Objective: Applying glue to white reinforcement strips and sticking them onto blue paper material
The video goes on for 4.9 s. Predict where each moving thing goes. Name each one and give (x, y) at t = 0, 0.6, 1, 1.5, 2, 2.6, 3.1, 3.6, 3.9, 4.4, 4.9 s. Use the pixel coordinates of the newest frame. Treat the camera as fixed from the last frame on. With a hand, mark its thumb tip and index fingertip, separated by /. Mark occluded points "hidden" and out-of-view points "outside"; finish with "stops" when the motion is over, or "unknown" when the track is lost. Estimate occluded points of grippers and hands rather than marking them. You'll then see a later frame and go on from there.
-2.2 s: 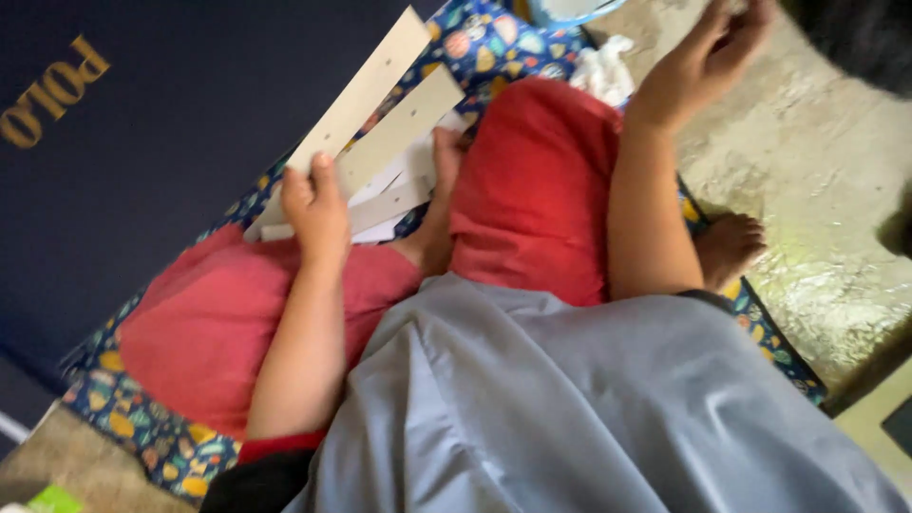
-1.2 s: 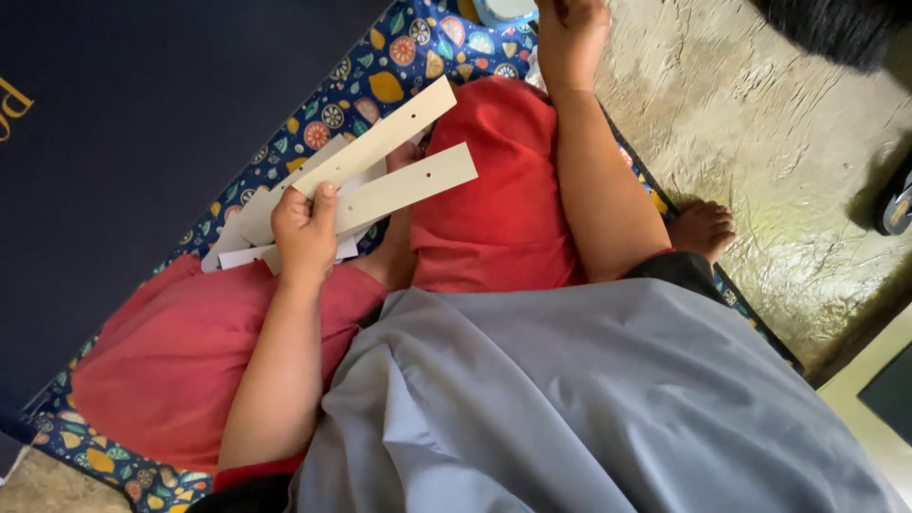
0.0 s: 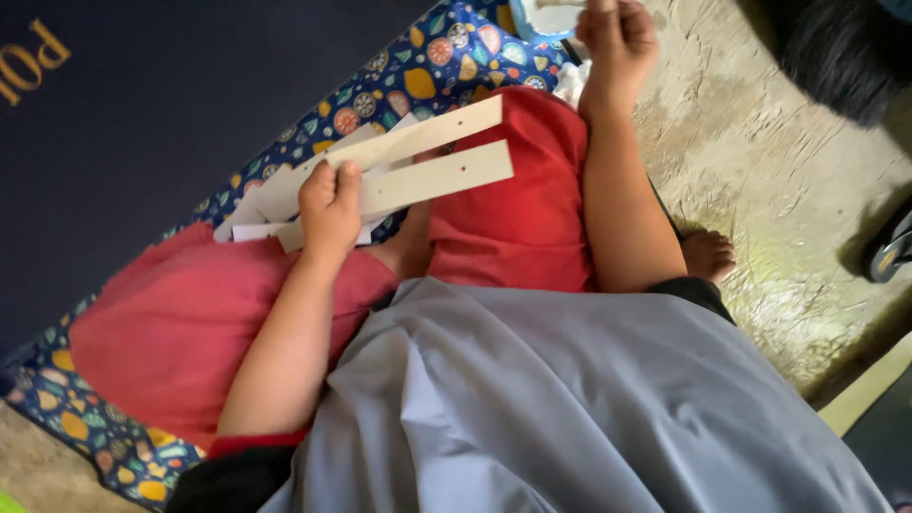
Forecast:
white two-hole reinforcement strip: (409, 143) (357, 132) (312, 137) (374, 139) (360, 142) (482, 137) (453, 132) (426, 138) (428, 134) (424, 138) (417, 144)
white two-hole reinforcement strip: (425, 181) (341, 256) (308, 268) (312, 297) (345, 284) (385, 223) stops
thin glue applicator stick: (573, 4) (426, 157) (451, 159) (385, 180) (408, 147) (481, 144) (467, 155) (470, 148) (465, 157) (435, 196) (492, 139)
left hand: (352, 168)/(356, 174) (305, 199)/(317, 206) (284, 207)/(296, 204) (308, 220)/(310, 206) (330, 219)/(327, 213) (433, 171)/(427, 162) (401, 180)/(382, 151) (380, 186)/(363, 158) (381, 192)/(363, 166) (371, 187)/(355, 170) (376, 197)/(358, 178)
right hand: (606, 3)/(605, 4) (443, 165)/(447, 149) (499, 181)/(509, 157) (425, 180)/(426, 159) (442, 157)/(446, 139) (490, 145)/(498, 134) (490, 161)/(496, 148) (490, 165)/(494, 164) (486, 166)/(490, 161) (460, 202)/(456, 200) (512, 144)/(519, 138)

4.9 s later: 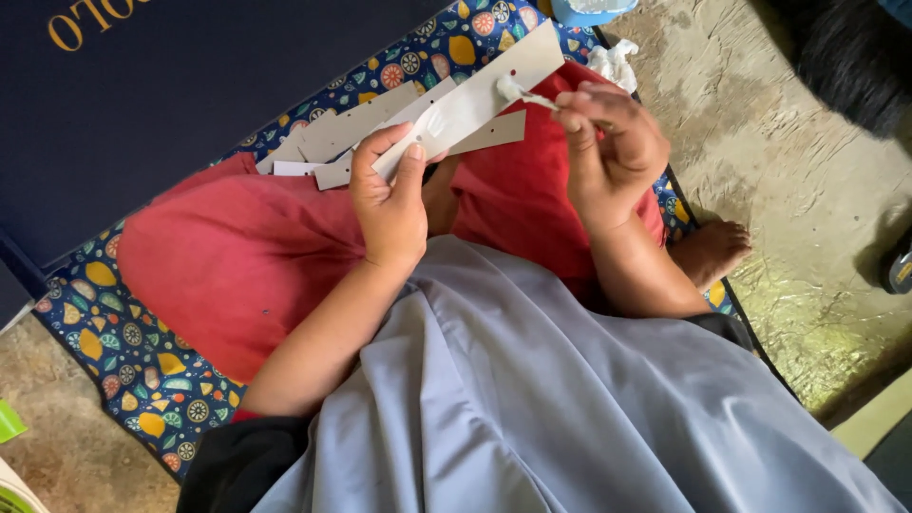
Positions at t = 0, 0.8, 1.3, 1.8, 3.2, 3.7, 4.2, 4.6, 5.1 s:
white two-hole reinforcement strip: (467, 104) (488, 112) (490, 113) (489, 114) (452, 112) (359, 35) (395, 13) stops
white two-hole reinforcement strip: (480, 135) (480, 135) (480, 135) (480, 135) (480, 135) (480, 135) (480, 135) (488, 111) (401, 29)
thin glue applicator stick: (547, 104) (491, 146) (507, 139) (503, 147) (491, 128) (550, 55) (533, 66) (528, 62) (542, 68)
left hand: (418, 153)/(404, 131) (423, 147)/(416, 128) (427, 149)/(422, 130) (428, 151)/(424, 128) (402, 154)/(393, 132) (329, 74)/(311, 45) (348, 77)/(280, 45) (414, 153)/(414, 142) (380, 127)/(428, 129)
right hand: (566, 112)/(575, 105) (510, 149)/(510, 142) (526, 141)/(526, 131) (518, 144)/(523, 138) (513, 147)/(507, 152) (581, 53)/(582, 54) (566, 60)/(563, 49) (569, 54)/(563, 48) (594, 58)/(586, 50)

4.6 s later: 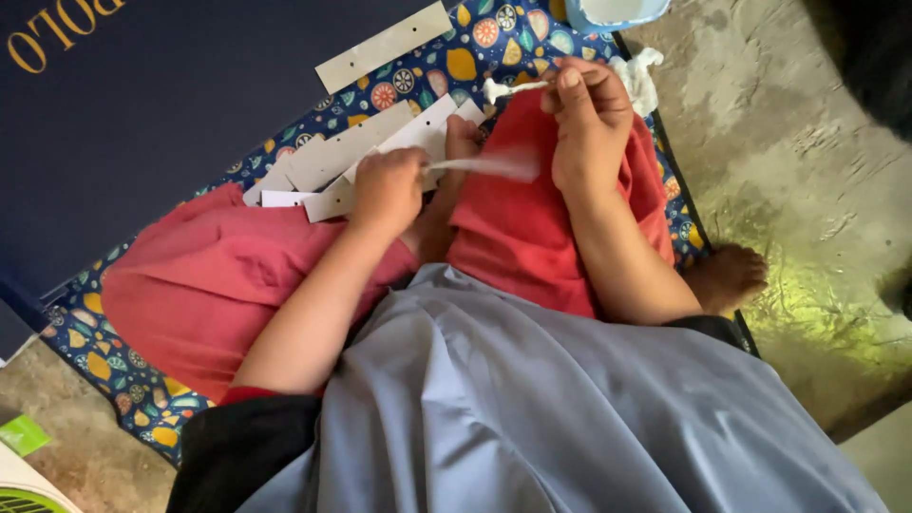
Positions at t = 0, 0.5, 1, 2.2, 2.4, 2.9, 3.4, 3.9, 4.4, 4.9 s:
white two-hole reinforcement strip: (473, 165) (380, 109) (405, 116) (456, 132) (455, 134) (452, 133) (433, 135) (466, 113) (501, 119) (496, 126)
thin glue applicator stick: (530, 87) (544, 93) (497, 138) (503, 137) (511, 129) (509, 128) (511, 147) (500, 146) hidden hidden
left hand: (420, 172)/(419, 161) (383, 152)/(431, 152) (410, 168)/(409, 136) (433, 195)/(436, 145) (434, 195)/(436, 147) (429, 194)/(432, 154) (420, 195)/(422, 150) (421, 192)/(424, 143) (421, 198)/(424, 149) (423, 199)/(427, 149)
right hand: (571, 79)/(566, 73) (596, 84)/(588, 75) (533, 125)/(532, 111) (529, 125)/(535, 114) (539, 117)/(547, 106) (543, 116)/(550, 105) (530, 144)/(536, 144) (537, 138)/(536, 144) outside/(658, 9) outside

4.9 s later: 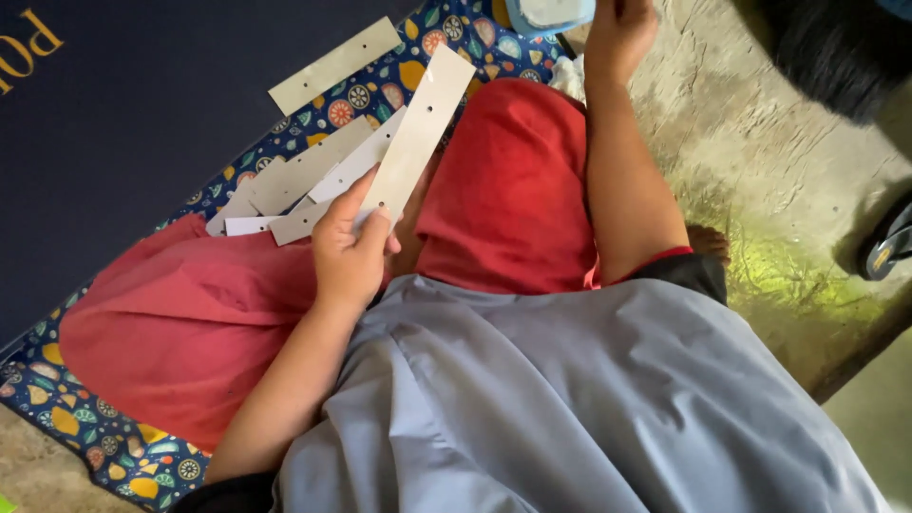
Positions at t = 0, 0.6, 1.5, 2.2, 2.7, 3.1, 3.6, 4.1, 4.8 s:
white two-hole reinforcement strip: (416, 137) (406, 132) (397, 140) (388, 142) (392, 149) (398, 147) (372, 153) (377, 147) (382, 145)
thin glue applicator stick: hidden (498, 101) (414, 144) (435, 145) (426, 134) (429, 131) (402, 202) (401, 180) (383, 223)
left hand: (383, 216)/(381, 167) (376, 212)/(373, 163) (372, 227)/(363, 181) (371, 229)/(358, 182) (375, 231)/(364, 187) (376, 232)/(368, 188) (361, 229)/(349, 181) stops
right hand: outside/(600, 4) (542, 83)/(545, 74) (434, 149)/(438, 160) (457, 137)/(459, 148) (446, 129)/(451, 140) (450, 128)/(456, 138) (420, 208)/(415, 203) (431, 192)/(421, 185) (395, 225)/(391, 217)

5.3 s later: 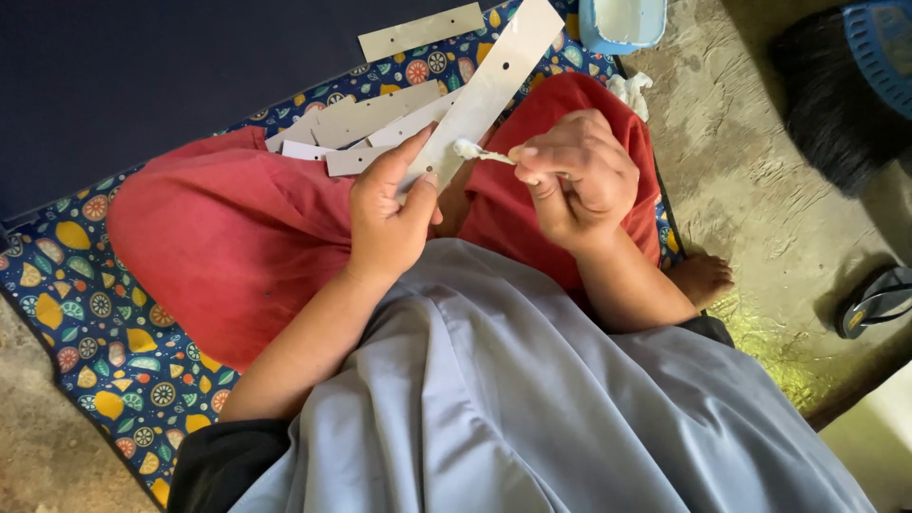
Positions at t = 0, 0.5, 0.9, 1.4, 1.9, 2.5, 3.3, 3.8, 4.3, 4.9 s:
white two-hole reinforcement strip: (420, 31) (420, 31) (420, 31) (420, 31) (420, 31) (401, 35) (378, 56) (387, 84) (403, 85) (403, 85)
white two-hole reinforcement strip: (482, 103) (487, 103) (486, 104) (416, 77) outside outside outside (363, 10) (389, 158) (393, 161)
thin glue applicator stick: (503, 158) (489, 173) (476, 183) (589, 105) (662, 55) stops
left hand: (426, 180)/(435, 126) (432, 187)/(438, 135) (431, 190)/(439, 136) (398, 158)/(398, 119) (335, 67)/(329, 28) (266, 39)/(247, 9) (284, 34)/(276, 5) (333, 91)/(335, 54) (352, 167)/(352, 153) (333, 99)/(339, 74)
right hand: (524, 165)/(513, 158) (510, 169)/(514, 182) (496, 188)/(498, 194) (711, 38)/(710, 40) (666, 65)/(696, 32) (430, 5)/outside (413, 78)/(394, 16) (444, 116)/(413, 69) outside outside

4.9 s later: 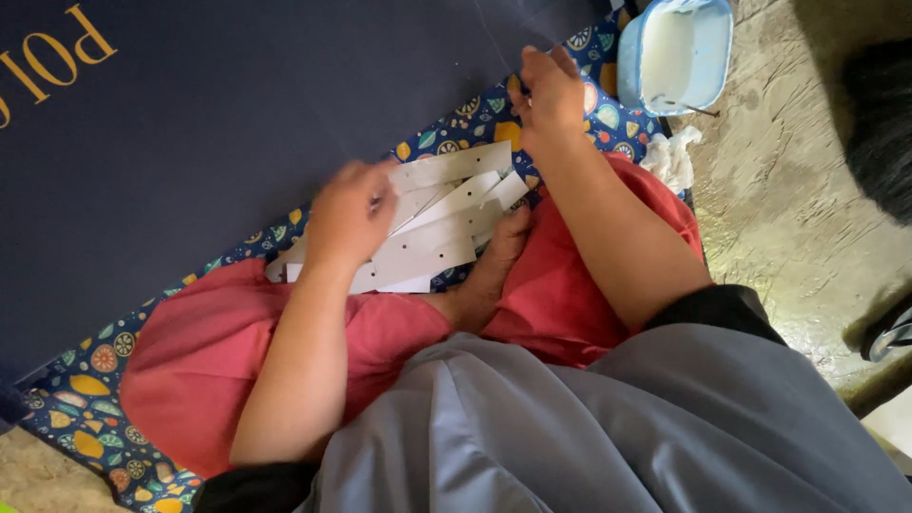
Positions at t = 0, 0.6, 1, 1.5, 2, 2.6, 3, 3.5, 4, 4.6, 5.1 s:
navy POLO paper sheet: (214, 121) (216, 124) (215, 113) (212, 100) (221, 93) (270, 58) (243, 101) (248, 75) (315, 21) (325, 21) (262, 67)
left hand: (387, 194)/(390, 171) (353, 174)/(342, 132) (319, 150)/(319, 129) (338, 150)/(341, 141) (341, 161)/(318, 89) (334, 138)/(345, 124) (272, 162)/(328, 156) (309, 159)/(342, 154) (299, 157)/(306, 149) (274, 166)/(288, 164) (290, 164)/(299, 164)
right hand: (531, 57)/(552, 48) (545, 49)/(544, 42) (569, 36)/(556, 34) (549, 2)/(518, 1) (541, 14)/(478, 6) (129, 213)/(162, 212) (124, 283)/(139, 285) (165, 207)/(176, 208) (309, 107)/outside (492, 5)/(506, 25) (298, 128)/(257, 116)

